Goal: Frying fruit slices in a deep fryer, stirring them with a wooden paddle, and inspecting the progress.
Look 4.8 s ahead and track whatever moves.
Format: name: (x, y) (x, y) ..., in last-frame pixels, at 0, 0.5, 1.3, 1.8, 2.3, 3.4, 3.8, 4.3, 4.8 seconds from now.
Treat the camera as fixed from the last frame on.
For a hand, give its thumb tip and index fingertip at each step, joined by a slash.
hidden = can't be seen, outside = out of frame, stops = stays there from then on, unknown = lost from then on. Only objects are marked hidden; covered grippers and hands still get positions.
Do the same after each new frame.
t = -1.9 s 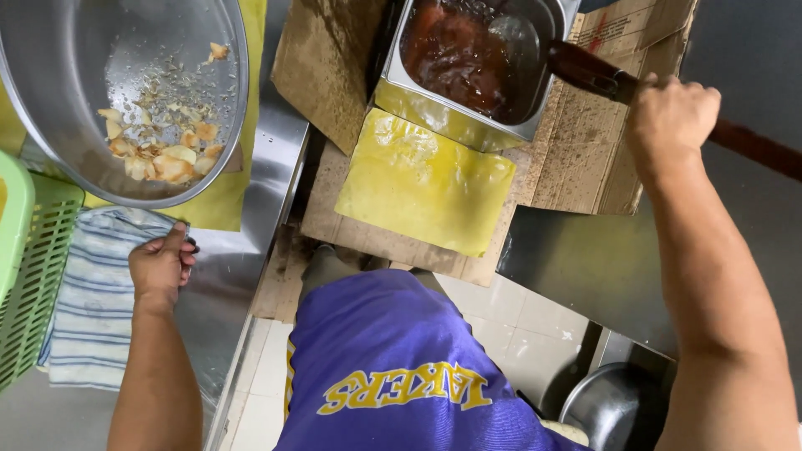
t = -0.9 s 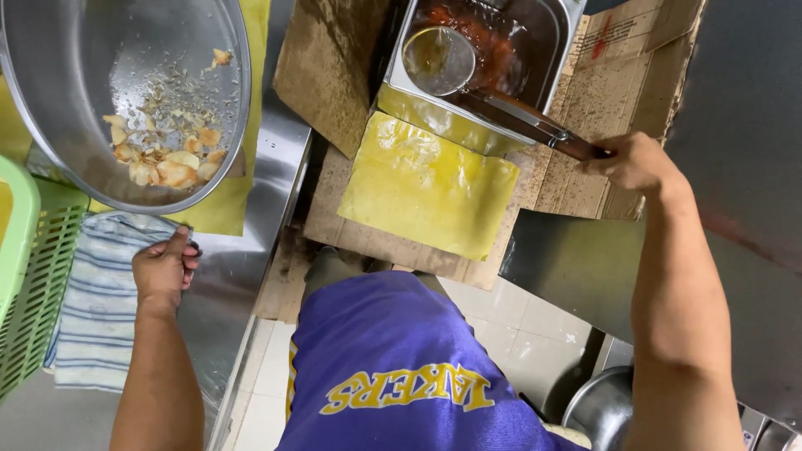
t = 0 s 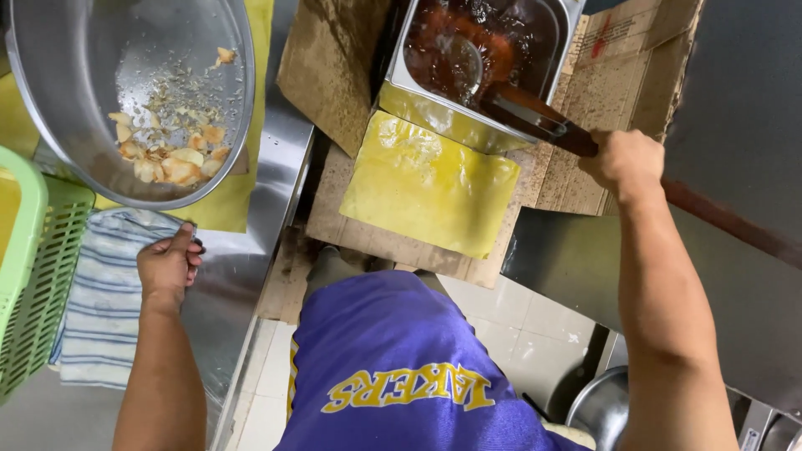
wooden paddle with attached mesh strainer: (561, 132) (565, 144) (579, 134) (545, 139) (609, 126) (550, 140) (589, 144) (621, 108) (561, 127)
right hand: (584, 161)/(592, 153) (582, 179)/(584, 160) (595, 162)/(604, 155) (554, 172)/(563, 153) (621, 165)/(633, 147) (563, 173)/(569, 154) (596, 184)/(616, 158) (656, 115)/(668, 130) (577, 156)/(587, 136)

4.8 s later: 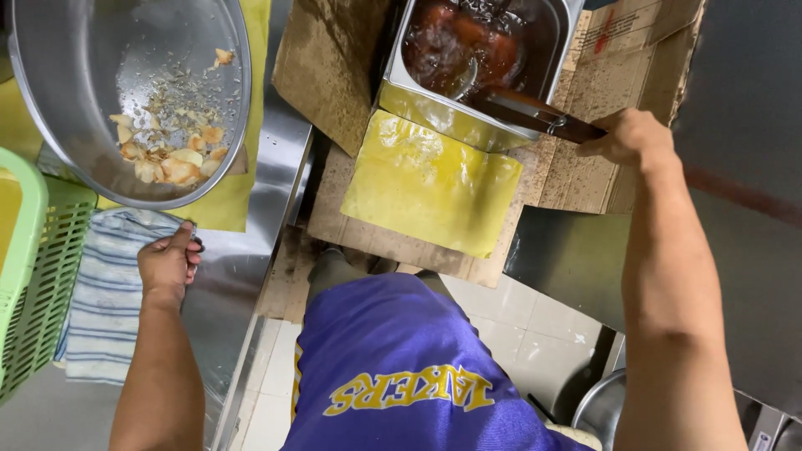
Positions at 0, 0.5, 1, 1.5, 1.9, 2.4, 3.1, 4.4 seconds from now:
wooden paddle with attached mesh strainer: (559, 124) (541, 157) (628, 106) (556, 132) (543, 151) (523, 214) (519, 213) (327, 187)
left hand: (191, 221)/(197, 246) (191, 220)/(197, 246) (189, 220)/(195, 247) (189, 221)/(196, 248) (192, 224)/(200, 244) (191, 226)/(198, 246) (198, 222)/(206, 238) (183, 242)/(192, 266)
right hand: (576, 153)/(586, 133) (553, 190)/(555, 174) (657, 132)/(660, 108) (572, 160)/(580, 146) (555, 186)/(565, 167) (513, 247)/(525, 241) (504, 236)/(519, 225) (353, 223)/(346, 184)

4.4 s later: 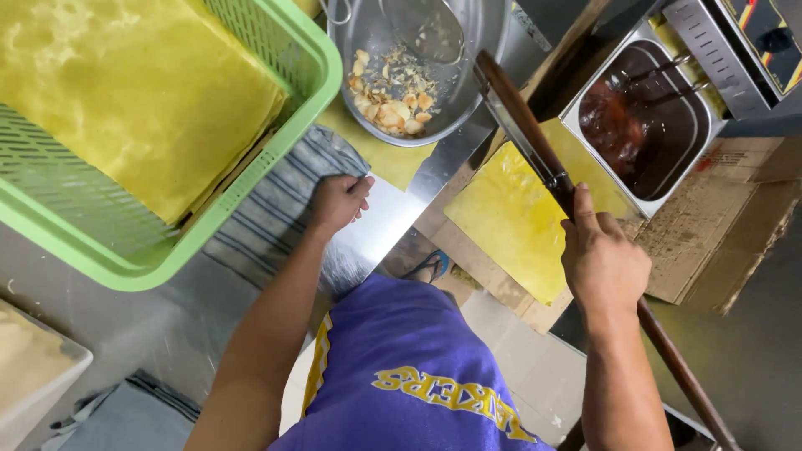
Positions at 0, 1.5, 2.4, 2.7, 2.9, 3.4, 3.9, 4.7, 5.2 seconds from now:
wooden paddle with attached mesh strainer: (559, 183) (579, 187) (571, 191) (556, 186) (551, 189) (719, 234) (751, 238) (689, 221) (745, 252)
right hand: (566, 220)/(584, 186) (589, 230)/(609, 188) (585, 231)/(599, 198) (568, 222)/(574, 193) (546, 227)/(568, 197) (700, 259)/(721, 248) (759, 269)/(764, 241) (693, 245)/(693, 234) (730, 279)/(747, 263)

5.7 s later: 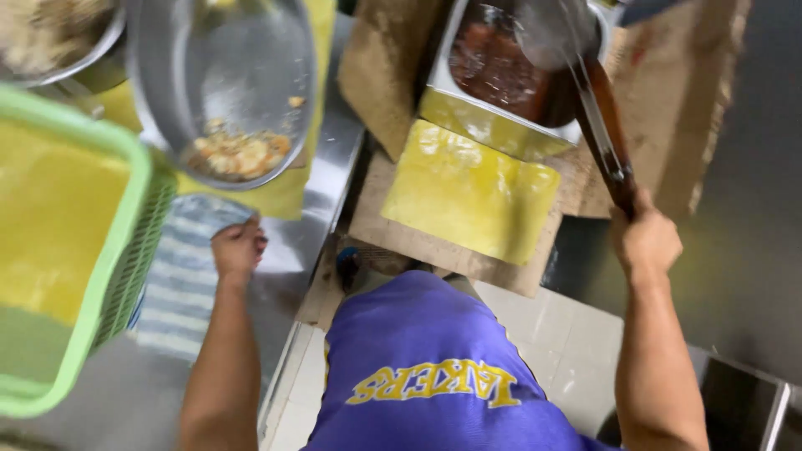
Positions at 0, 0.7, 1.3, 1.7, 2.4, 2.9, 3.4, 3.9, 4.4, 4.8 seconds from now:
wooden paddle with attached mesh strainer: (619, 175) (403, 166) (284, 166) (266, 156) (241, 169) stops
left hand: (256, 213)/(263, 233) (261, 220)/(269, 233) (260, 226)/(267, 239) (251, 228)/(260, 234) (209, 334)/(211, 334) (223, 318)/(212, 312) (244, 293)/(231, 290) (240, 314)/(250, 296) (207, 283)/(207, 280) (199, 278)/(214, 294)
right hand: (616, 209)/(629, 201) (431, 224)/(424, 177) (311, 232)/(315, 180) (277, 226)/(279, 188) (359, 277)/(357, 250) (513, 378)/(516, 372) (498, 362)/(500, 353) (453, 300)/(453, 289) (358, 254)/(356, 235) (202, 144)/(201, 138)

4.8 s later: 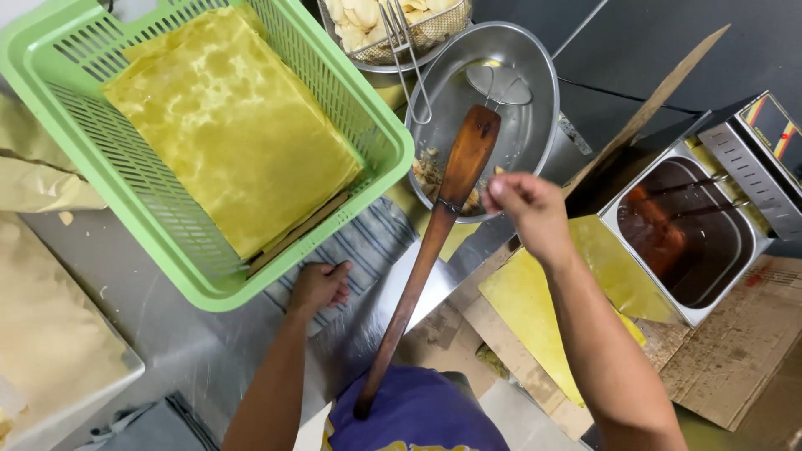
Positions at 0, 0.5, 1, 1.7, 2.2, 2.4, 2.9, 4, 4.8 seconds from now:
wire fry basket of fruit slices: (395, 23) (395, 23) (415, 8) (758, 224) (742, 232) (736, 229) (710, 243) (710, 243) hidden
left hand: (351, 265)/(348, 284) (350, 252)/(347, 278) (349, 259)/(345, 283) (301, 275)/(304, 279) unknown
right hand: (492, 186)/(489, 181) (405, 57)/(398, 58) (443, 32)/(446, 42) (767, 287)/(769, 305) (778, 282)/(784, 292) (762, 282)/(761, 289) (722, 325)/(695, 320) outside outside

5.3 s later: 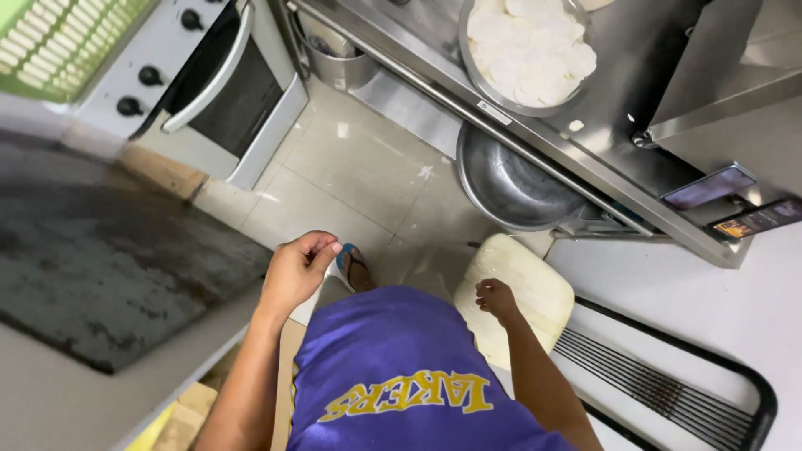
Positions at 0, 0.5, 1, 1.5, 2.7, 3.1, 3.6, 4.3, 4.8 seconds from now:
thin white fruit slice: (580, 60) (580, 60) (580, 60) (580, 60) (574, 13) hidden hidden hidden hidden
thin white fruit slice: hidden hidden hidden hidden hidden hidden (586, 7) (578, 14) outside
left hand: (337, 249)/(336, 246) (331, 186)/(330, 174) (426, 158)/(423, 146) (440, 178)/(432, 172) (432, 205)/(425, 204) (430, 206)/(423, 204) (426, 218)/(418, 218) (427, 205)/(420, 205) (420, 222)/(413, 221)
right hand: (476, 286)/(480, 284) (475, 245)/(476, 246) (510, 242)/(513, 239) (517, 236)/(517, 230) (571, 21)/(577, 16) (537, 13)/(544, 4) (503, 14)/(495, 6) (585, 13)/(573, 11) (568, 2)/outside

